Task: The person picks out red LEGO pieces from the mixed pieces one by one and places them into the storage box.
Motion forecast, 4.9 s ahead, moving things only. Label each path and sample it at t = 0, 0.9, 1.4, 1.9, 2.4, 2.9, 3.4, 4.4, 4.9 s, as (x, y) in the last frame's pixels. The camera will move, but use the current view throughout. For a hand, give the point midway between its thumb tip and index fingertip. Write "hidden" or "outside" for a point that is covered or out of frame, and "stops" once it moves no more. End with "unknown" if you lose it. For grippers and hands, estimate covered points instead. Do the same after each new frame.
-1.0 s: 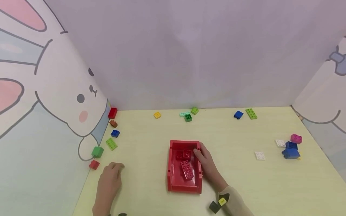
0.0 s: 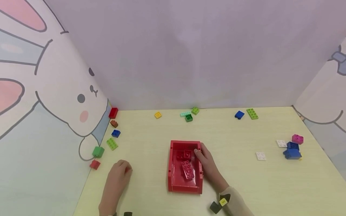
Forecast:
small red square brick: hidden (137, 164) (141, 163) (144, 161) (150, 161) (156, 159) (160, 158) (172, 161) hidden
left hand: (136, 168) (145, 163) (149, 161) (152, 159) (156, 157) (161, 155) (166, 154) (179, 160) (187, 165)

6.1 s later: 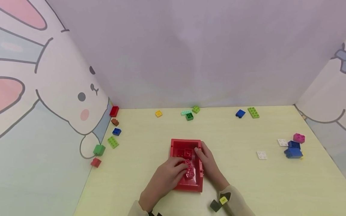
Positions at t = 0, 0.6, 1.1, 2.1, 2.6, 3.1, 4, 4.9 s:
left hand: (191, 170) (191, 174) (191, 176) stops

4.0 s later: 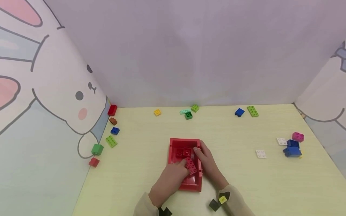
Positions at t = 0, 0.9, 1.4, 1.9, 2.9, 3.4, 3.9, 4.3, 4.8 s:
left hand: (190, 176) (190, 176) (189, 177) (189, 177) (188, 176) (183, 171) (174, 166) (166, 165) (158, 163)

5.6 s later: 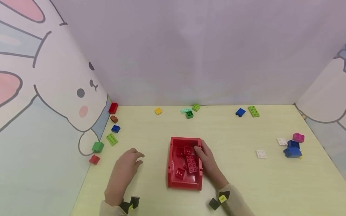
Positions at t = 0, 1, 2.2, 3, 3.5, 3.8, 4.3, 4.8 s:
left hand: (147, 160) (133, 158) (121, 155) (112, 156) (107, 155) stops

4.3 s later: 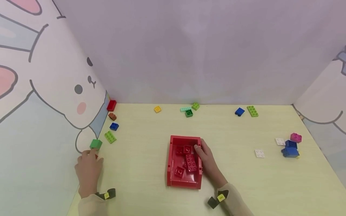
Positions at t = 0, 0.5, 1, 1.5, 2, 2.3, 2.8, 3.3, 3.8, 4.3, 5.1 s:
small red square brick: (96, 157) (96, 157) (95, 157) (96, 156) (101, 155) (104, 155) (109, 153) (115, 150) (123, 148) (127, 146) (134, 144)
left hand: (105, 153) (105, 155) (101, 155) (102, 155) (108, 153) (111, 153) (114, 150) (119, 147) (128, 144) (131, 142) (138, 140)

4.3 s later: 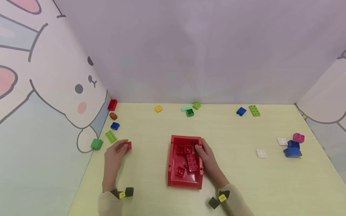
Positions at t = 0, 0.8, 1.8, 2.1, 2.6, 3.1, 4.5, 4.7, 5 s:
small red square brick: (128, 146) (134, 144) (148, 146) (152, 146) (157, 148) (164, 150) (177, 153) hidden hidden
left hand: (132, 142) (138, 140) (154, 143) (158, 144) (164, 147) (171, 148) (188, 155) (189, 156) (189, 158)

